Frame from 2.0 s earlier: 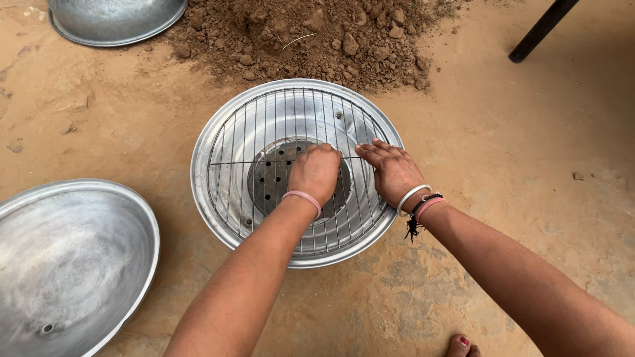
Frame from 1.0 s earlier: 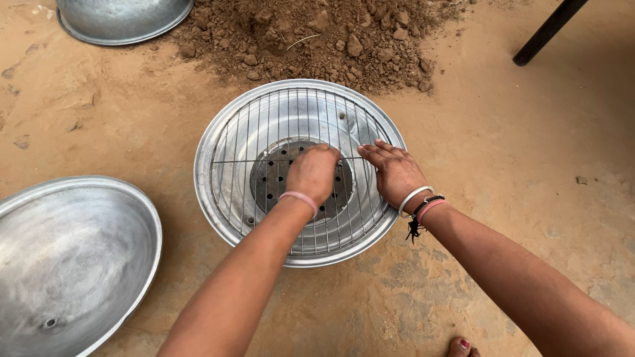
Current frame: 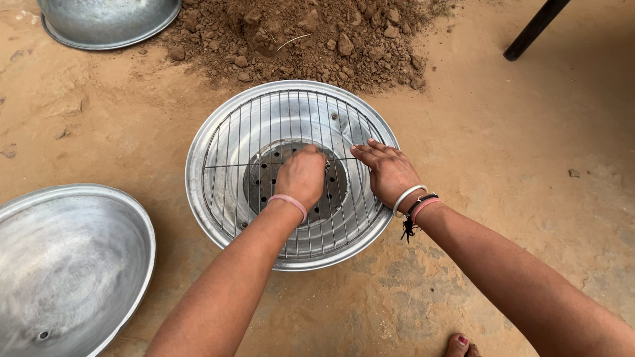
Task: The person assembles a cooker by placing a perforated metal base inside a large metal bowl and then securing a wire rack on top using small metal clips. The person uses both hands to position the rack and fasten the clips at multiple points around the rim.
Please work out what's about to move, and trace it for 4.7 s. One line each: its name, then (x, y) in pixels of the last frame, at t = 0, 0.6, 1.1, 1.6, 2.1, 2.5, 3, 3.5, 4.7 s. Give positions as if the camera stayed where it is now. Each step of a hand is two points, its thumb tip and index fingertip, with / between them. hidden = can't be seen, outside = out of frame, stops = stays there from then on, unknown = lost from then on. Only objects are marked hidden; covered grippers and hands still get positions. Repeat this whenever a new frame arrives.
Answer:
black-and-white cloth rag: (326, 164) (330, 236) (325, 162) (332, 244) (327, 187) (327, 174) (323, 167) hidden (325, 185)
left hand: (305, 173)/(315, 165) (310, 262)/(327, 246) (310, 167)/(322, 160) (308, 249)/(326, 241) (306, 183)/(317, 177) (316, 171)/(319, 171) (314, 168)/(322, 163) (311, 170)/(314, 170) (304, 189)/(312, 189)

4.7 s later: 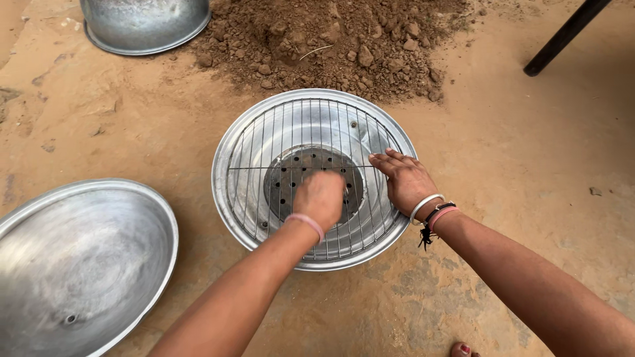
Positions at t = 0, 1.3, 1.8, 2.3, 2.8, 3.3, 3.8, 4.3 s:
black-and-white cloth rag: (344, 189) (352, 248) (344, 168) (352, 245) (344, 180) (351, 244) (341, 169) (330, 170)
left hand: (323, 193)/(331, 193) (327, 253)/(338, 250) (329, 171)/(334, 169) (329, 244)/(337, 242) (327, 184)/(333, 185) (325, 246)/(338, 245) (325, 173)/(340, 168) (328, 189)/(320, 151)
right hand: (394, 175)/(373, 159) (396, 175)/(373, 157) (396, 174)/(374, 156) (397, 173)/(374, 155) (397, 176)/(374, 158) (397, 175)/(375, 157) (394, 173)/(371, 156) (334, 171)/(331, 158)

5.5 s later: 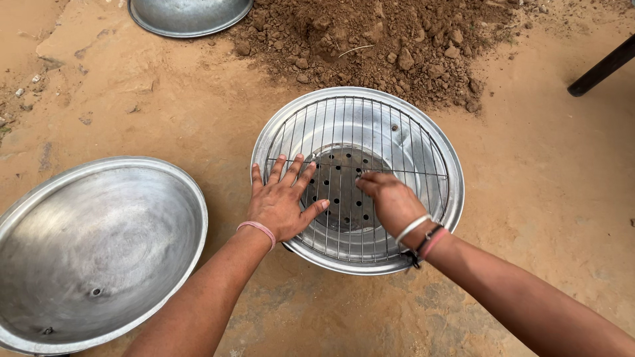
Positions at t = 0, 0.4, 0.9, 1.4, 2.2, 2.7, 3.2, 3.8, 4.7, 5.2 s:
black-and-white cloth rag: (358, 180) (359, 185) (360, 191) (362, 182) (361, 182) (359, 183) (360, 196) (361, 189) (357, 186) (359, 195)
left hand: (326, 202)/(312, 166) (327, 203)/(313, 165) (326, 203)/(312, 165) (327, 204)/(312, 164) (328, 202)/(312, 164) (327, 203)/(312, 165) (335, 207)/(331, 166) stops
right hand: (384, 192)/(358, 182) (392, 197)/(356, 173) (381, 187)/(357, 179) (384, 197)/(358, 179) (391, 200)/(358, 192) (382, 192)/(357, 182) (377, 196)/(354, 191) (378, 174)/(358, 170) (358, 180)/(359, 180) (359, 181)/(361, 182)

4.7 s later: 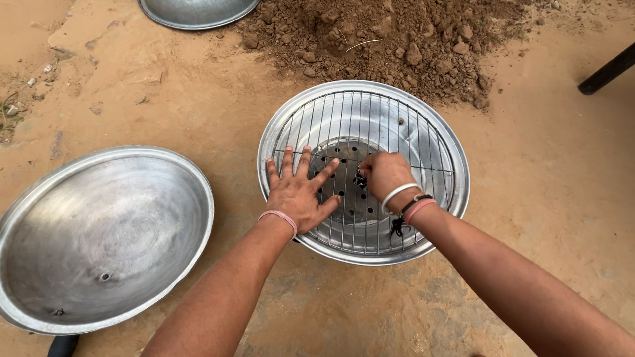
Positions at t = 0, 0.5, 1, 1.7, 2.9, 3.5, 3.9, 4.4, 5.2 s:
black-and-white cloth rag: (361, 179) (363, 188) (362, 180) (362, 176) (397, 152) (367, 170) (366, 173) (364, 185) (364, 195)
right hand: (363, 173)/(363, 173) (364, 174)/(365, 176) (364, 172)/(364, 174) (365, 168)/(365, 173) (412, 135)/(406, 135) (372, 163)/(366, 159) (371, 175)/(363, 170) (375, 184)/(362, 180) (365, 192)/(360, 193)

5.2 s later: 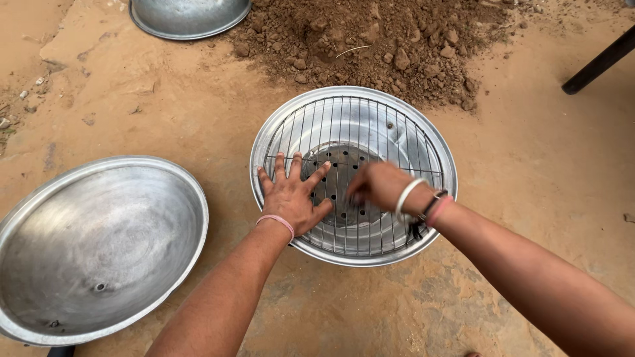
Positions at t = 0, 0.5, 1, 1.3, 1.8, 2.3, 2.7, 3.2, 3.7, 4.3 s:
black-and-white cloth rag: (357, 199) (362, 211) (370, 224) (372, 219) (370, 193) (360, 194) (350, 167) (345, 166) (348, 166) (349, 185)
left hand: (332, 204)/(328, 165) (332, 202)/(328, 164) (332, 203)/(328, 164) (332, 205)/(328, 166) (331, 204)/(328, 164) (331, 202)/(329, 166) (326, 197)/(320, 158) (322, 194)/(314, 160) stops
right hand: (358, 196)/(353, 197) (361, 207)/(354, 206) (370, 215)/(362, 216) (383, 216)/(368, 209) (374, 194)/(367, 192) (363, 196)/(358, 195) (352, 163)/(348, 162) (349, 165)/(345, 164) (348, 163)/(348, 156) (348, 186)/(350, 180)

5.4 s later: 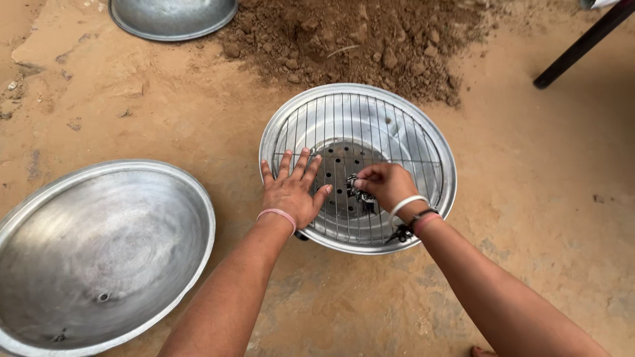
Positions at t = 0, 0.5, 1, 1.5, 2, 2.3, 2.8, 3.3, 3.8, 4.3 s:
black-and-white cloth rag: (360, 190) (357, 171) (350, 185) (349, 173) (350, 183) (348, 164) (348, 171) (350, 177) (351, 184) (351, 184)
left hand: (328, 188)/(317, 157) (327, 188)/(317, 159) (326, 188)/(317, 160) (318, 186)/(316, 160) stops
right hand: (359, 182)/(362, 178) (358, 184)/(357, 164) (354, 183)/(350, 182) (352, 172)/(350, 171) (350, 184)/(353, 179) (348, 163)/(349, 158) (349, 173)/(350, 169) (350, 177)/(350, 173) (351, 187)/(353, 180) (352, 183)/(352, 176)

